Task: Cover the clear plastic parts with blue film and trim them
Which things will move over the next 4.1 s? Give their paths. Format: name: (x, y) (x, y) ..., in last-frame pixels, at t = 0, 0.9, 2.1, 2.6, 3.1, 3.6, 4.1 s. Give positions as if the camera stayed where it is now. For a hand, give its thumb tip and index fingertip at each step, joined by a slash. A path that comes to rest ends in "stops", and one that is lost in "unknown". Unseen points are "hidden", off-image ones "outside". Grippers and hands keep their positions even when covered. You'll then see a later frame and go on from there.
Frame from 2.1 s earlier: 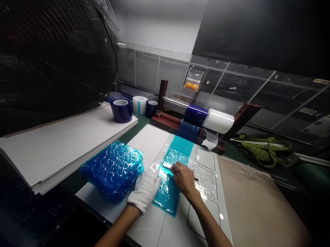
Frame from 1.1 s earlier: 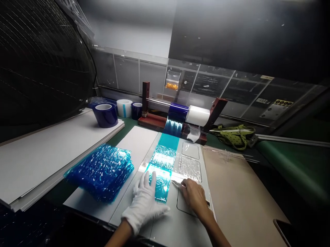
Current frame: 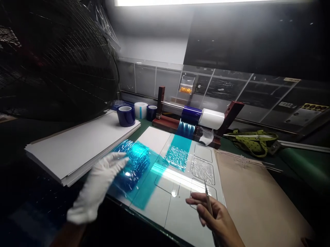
slim metal craft knife: (209, 204) (234, 197) (262, 223) stops
plastic panel covered in clear film: (203, 170) (203, 168) hidden (200, 217) stops
clear molded plastic part: hidden hidden hidden hidden (283, 125) outside hidden
right hand: (197, 204)/(191, 198) (231, 194)/(228, 196) (240, 168)/(244, 168) (246, 181)/(251, 179) (308, 128)/(306, 140) unknown

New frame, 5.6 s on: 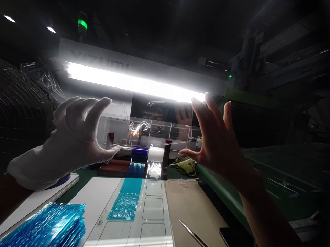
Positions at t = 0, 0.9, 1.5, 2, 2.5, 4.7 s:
slim metal craft knife: (194, 234) (194, 234) (194, 234) (194, 234) (194, 234) (190, 224)
clear molded plastic part: (147, 127) (149, 115) (149, 146) (142, 204) (143, 211) outside
left hand: (123, 146)/(107, 103) (126, 138)/(111, 87) (125, 165)/(121, 120) (125, 245)/(119, 183) (121, 222)/(133, 184) outside
right hand: (179, 143)/(193, 100) (179, 132)/(187, 83) (180, 163)/(187, 118) (165, 230)/(161, 172) (171, 210)/(155, 176) (186, 221)/(185, 224)

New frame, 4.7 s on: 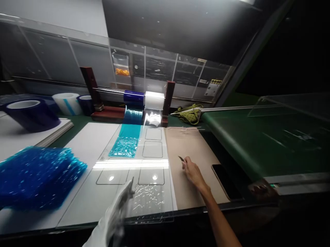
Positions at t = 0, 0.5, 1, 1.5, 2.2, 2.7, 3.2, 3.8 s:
slim metal craft knife: (186, 163) (153, 233) (154, 240) (184, 217) (192, 173) stops
clear molded plastic part: (129, 202) (129, 236) (133, 240) (131, 229) outside outside outside outside
left hand: (132, 224)/(131, 184) outside/(129, 196) outside/(141, 200) outside/(128, 189) outside outside outside outside/(112, 237)
right hand: (182, 161)/(181, 162) outside outside (161, 232)/(172, 217) outside unknown

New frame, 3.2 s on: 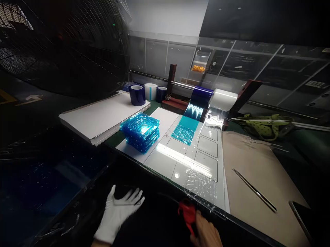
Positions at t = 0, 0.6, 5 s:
clear molded plastic part: (125, 195) (169, 189) hidden
left hand: (120, 185)/(134, 187) (156, 183)/(186, 188) unknown
right hand: (194, 237)/(188, 220) (189, 213)/(191, 182) unknown

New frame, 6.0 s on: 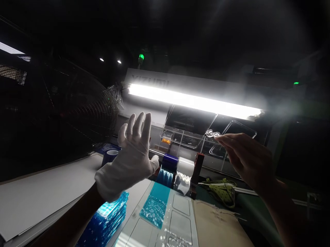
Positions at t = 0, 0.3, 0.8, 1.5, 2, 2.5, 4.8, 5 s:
clear molded plastic part: (204, 133) (205, 134) (194, 155) (180, 181) (170, 215) (175, 226) hidden outside
left hand: (155, 155)/(153, 118) (159, 154)/(155, 117) (179, 171)/(179, 130) (157, 197)/(158, 157) (161, 243)/(154, 183) (155, 227)/(162, 191) unknown
right hand: (220, 145)/(215, 142) (221, 146)/(215, 142) (210, 166)/(202, 166) (207, 216)/(209, 163) outside/(188, 188) (200, 238)/(189, 185) outside outside

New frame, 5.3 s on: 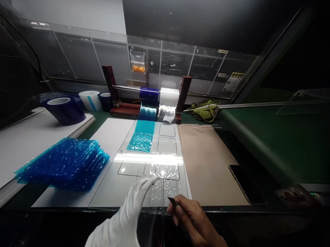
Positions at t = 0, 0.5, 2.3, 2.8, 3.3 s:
slim metal craft knife: (177, 209) (173, 218) (205, 180) stops
clear molded plastic part: (155, 213) (154, 219) outside outside (95, 246)
left hand: (148, 196)/(156, 178) (154, 204)/(160, 187) outside/(86, 239) outside/(81, 239) outside/(128, 219)
right hand: (178, 210)/(168, 216) outside/(166, 228) unknown

